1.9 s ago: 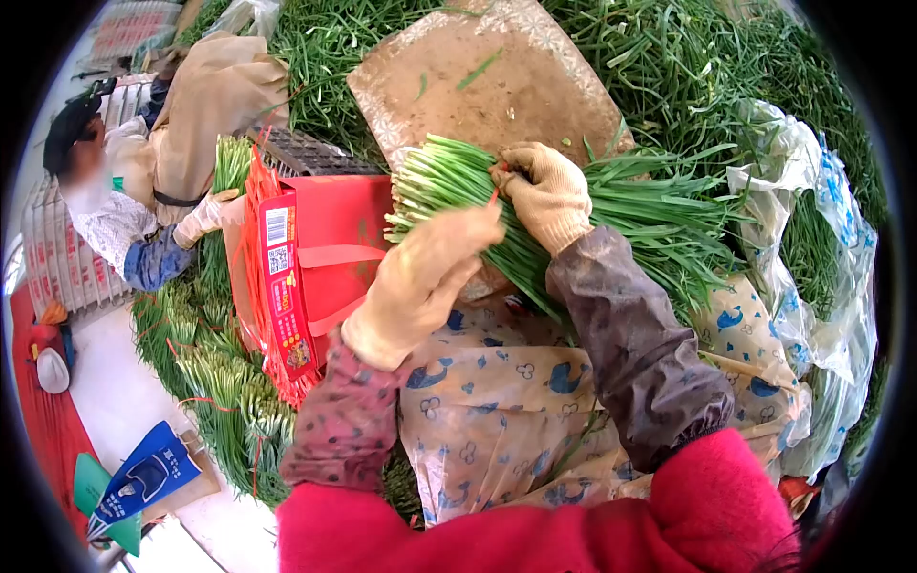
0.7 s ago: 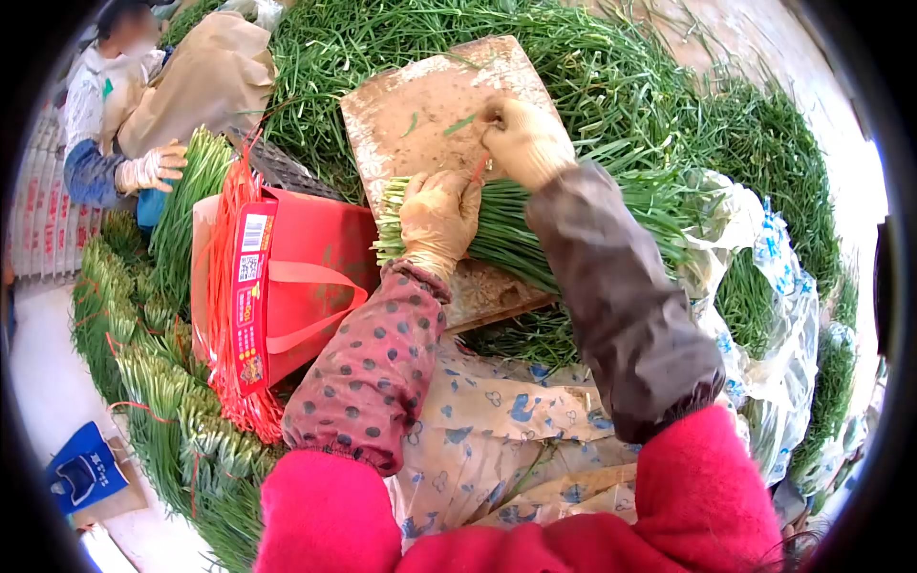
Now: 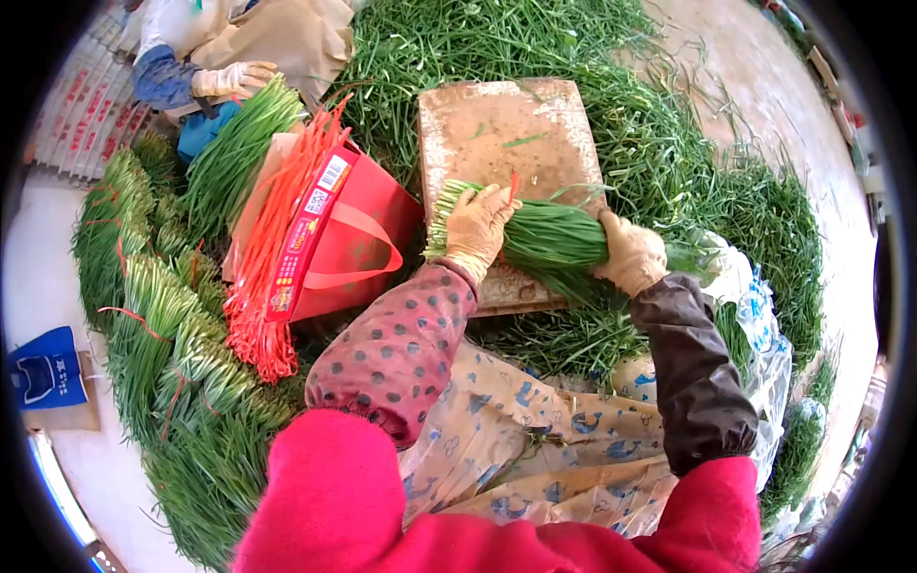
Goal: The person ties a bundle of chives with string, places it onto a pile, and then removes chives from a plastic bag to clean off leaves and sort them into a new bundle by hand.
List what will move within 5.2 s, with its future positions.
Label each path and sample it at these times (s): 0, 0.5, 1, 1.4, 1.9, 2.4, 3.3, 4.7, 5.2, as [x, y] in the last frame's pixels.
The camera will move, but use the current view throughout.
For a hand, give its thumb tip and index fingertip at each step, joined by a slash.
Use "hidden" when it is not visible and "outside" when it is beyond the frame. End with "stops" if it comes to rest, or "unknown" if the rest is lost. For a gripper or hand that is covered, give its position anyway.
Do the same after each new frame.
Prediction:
chive bundle tied with red string: [547, 233] [580, 154] [595, 200] [590, 198] [587, 192] [600, 208] [525, 223] hidden [174, 507]
left hand: [514, 207]/[511, 196] [488, 218]/[492, 211] [548, 199]/[545, 187] [530, 212]/[530, 203] [528, 244]/[516, 187] [534, 270]/[520, 217] [505, 226]/[510, 181] unknown
right hand: [595, 271]/[607, 223] [543, 168]/[541, 160] [697, 255]/[700, 208] [536, 200]/[537, 183] [529, 177]/[526, 176] [549, 208]/[542, 209] [564, 243]/[538, 169] [510, 413]/[497, 381] [460, 442]/[458, 418]

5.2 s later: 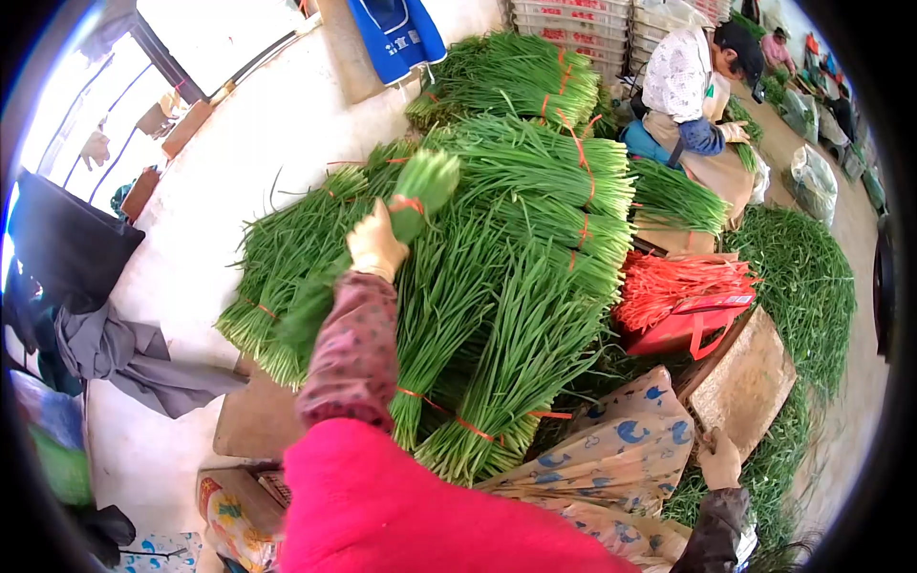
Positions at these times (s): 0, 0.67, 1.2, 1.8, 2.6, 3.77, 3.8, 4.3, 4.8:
chive bundle tied with red string: [387, 229] [406, 237] [410, 252] [405, 154] [431, 220] [425, 149] [426, 147] hidden hidden
left hand: [399, 250]/[378, 194] [381, 298]/[354, 272] [319, 283]/[330, 235] [244, 185]/[208, 123] [434, 245]/[451, 237] [406, 142]/[399, 144] [407, 137]/[402, 138] [407, 136]/[396, 131] [496, 111]/[495, 91]
right hand: [705, 448]/[711, 438] [679, 475]/[684, 464] [634, 333]/[623, 225] [521, 234]/[522, 165] [470, 299]/[447, 275] [689, 407]/[688, 402] [690, 409]/[689, 404] [654, 473]/[658, 469] [664, 512]/[667, 496]

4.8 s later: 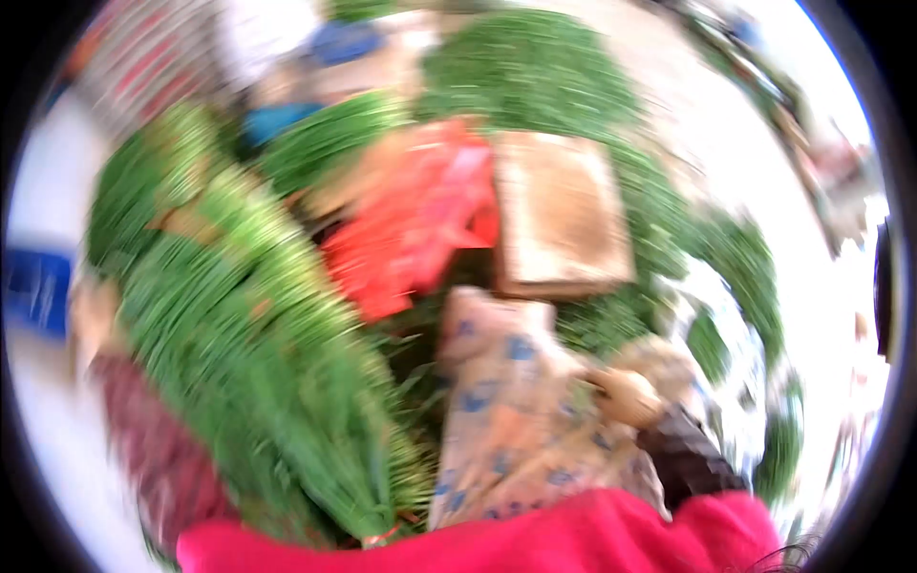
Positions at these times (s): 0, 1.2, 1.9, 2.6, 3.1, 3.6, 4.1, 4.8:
loose bunch of chives: hidden [705, 329] [687, 338] [688, 338] [720, 323] [688, 342] [709, 333] [718, 187]
left hand: [106, 315]/[92, 296] [630, 313]/[638, 302] [613, 336]/[625, 331] [644, 333]/[654, 327] [710, 343]/[694, 354] [689, 321]/[691, 339] [710, 336]/[706, 347] [704, 249]/[700, 237]
right hand: [601, 400]/[587, 384] [707, 352]/[716, 344] [695, 365]/[709, 355] [700, 364]/[706, 359] [723, 353]/[730, 349] [728, 346]/[723, 349] [721, 349]/[707, 368] [747, 261]/[753, 232]

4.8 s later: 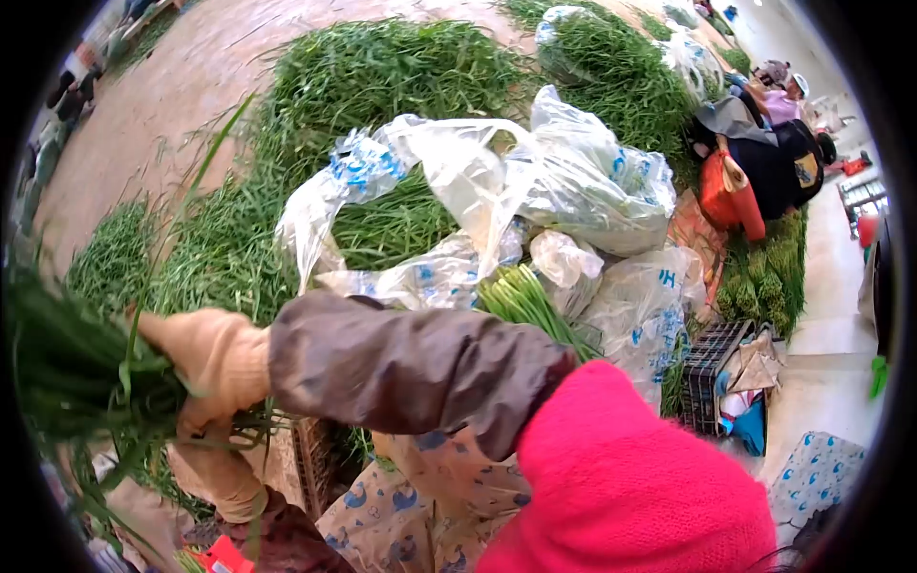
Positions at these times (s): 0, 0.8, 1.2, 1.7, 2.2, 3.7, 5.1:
loose bunch of chives: [122, 380] [179, 509] [173, 483] [290, 572] outside outside outside
left hand: [216, 408]/[202, 391] [188, 483]/[194, 456] [239, 547]/[213, 542] [311, 560]/[321, 524] outside outside outside
right hand: [195, 434]/[148, 339] [200, 515]/[155, 499] [196, 498]/[179, 482] outside/[275, 567] outside outside/[364, 560] [292, 433]/[285, 425]

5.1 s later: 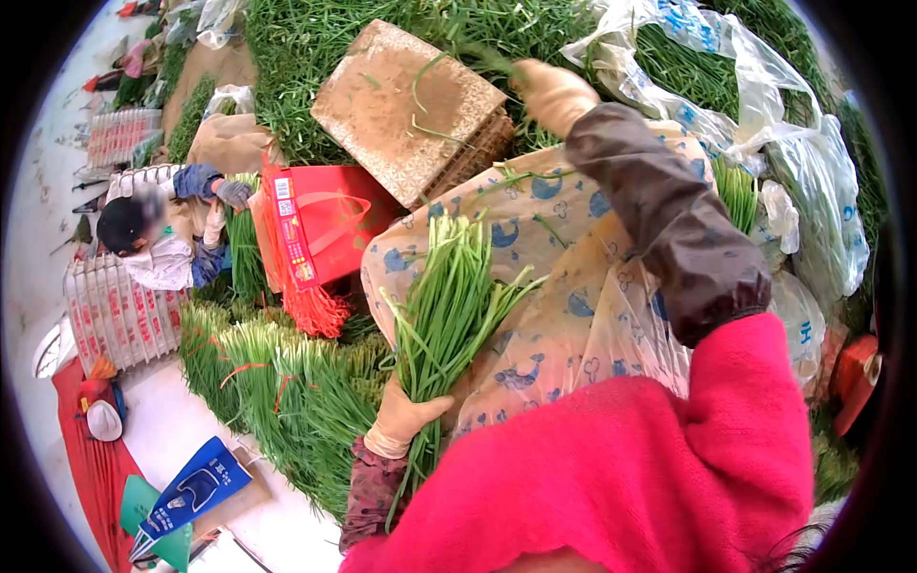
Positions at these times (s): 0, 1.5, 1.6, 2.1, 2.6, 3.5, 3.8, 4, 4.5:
loose bunch of chives: [441, 329] [447, 317] [444, 323] [416, 308] [419, 317] [463, 317] [469, 316] [466, 315] [478, 305]
left hand: [452, 399]/[433, 353] [457, 391]/[444, 338] [454, 393]/[436, 342] [445, 374]/[431, 340] [444, 381]/[418, 338] [433, 321]/[421, 284] [420, 287]/[419, 279] [424, 265]/[422, 256] [454, 258]/[446, 248]
right hand: [529, 89]/[522, 84] [508, 153]/[512, 154] [539, 81]/[543, 80] [438, 263]/[441, 253] [476, 230]/[477, 226] [485, 237]/[440, 207] [487, 234]/[453, 202] [481, 239]/[449, 212] [472, 244]/[456, 221]

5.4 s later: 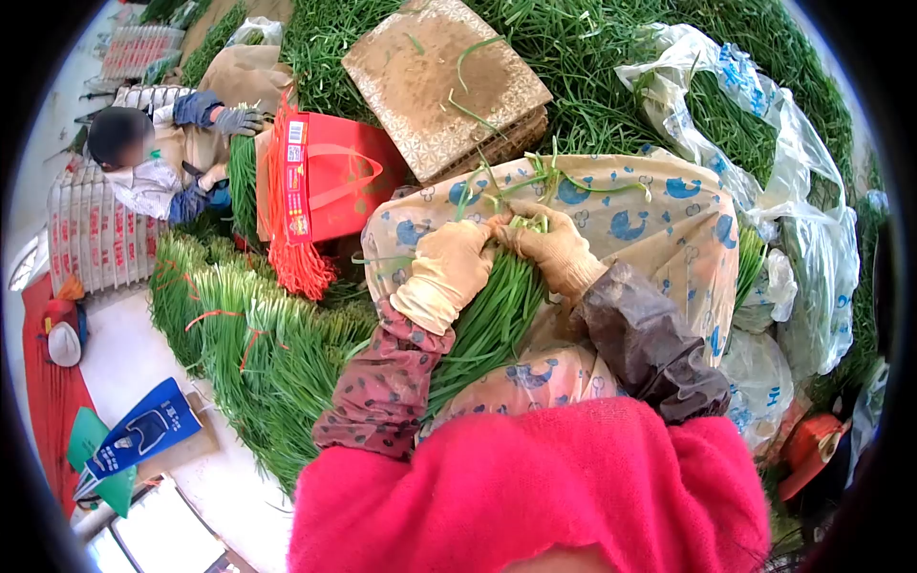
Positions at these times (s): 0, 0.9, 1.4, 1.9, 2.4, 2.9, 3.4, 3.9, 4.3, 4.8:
loose bunch of chives: [490, 318] [539, 63] [490, 183] [464, 175] [444, 149] [456, 161] [462, 158] [467, 156] [460, 152] [466, 158]
left hand: [491, 249]/[488, 236] [553, 368]/[639, 275] [471, 283]/[560, 240] [490, 271]/[525, 252] [479, 219]/[488, 205] [508, 227]/[518, 206] [495, 206]/[517, 193] [497, 209]/[519, 196] [489, 206]/[511, 199] [500, 205]/[520, 207]
right hand: [495, 232]/[495, 221] outside [558, 274]/[540, 273] [518, 349]/[501, 333] [464, 237]/[506, 129] [496, 176]/[512, 161] [513, 168]/[516, 151] [507, 173]/[502, 158] [448, 257]/[443, 238] [580, 6]/[518, 13]

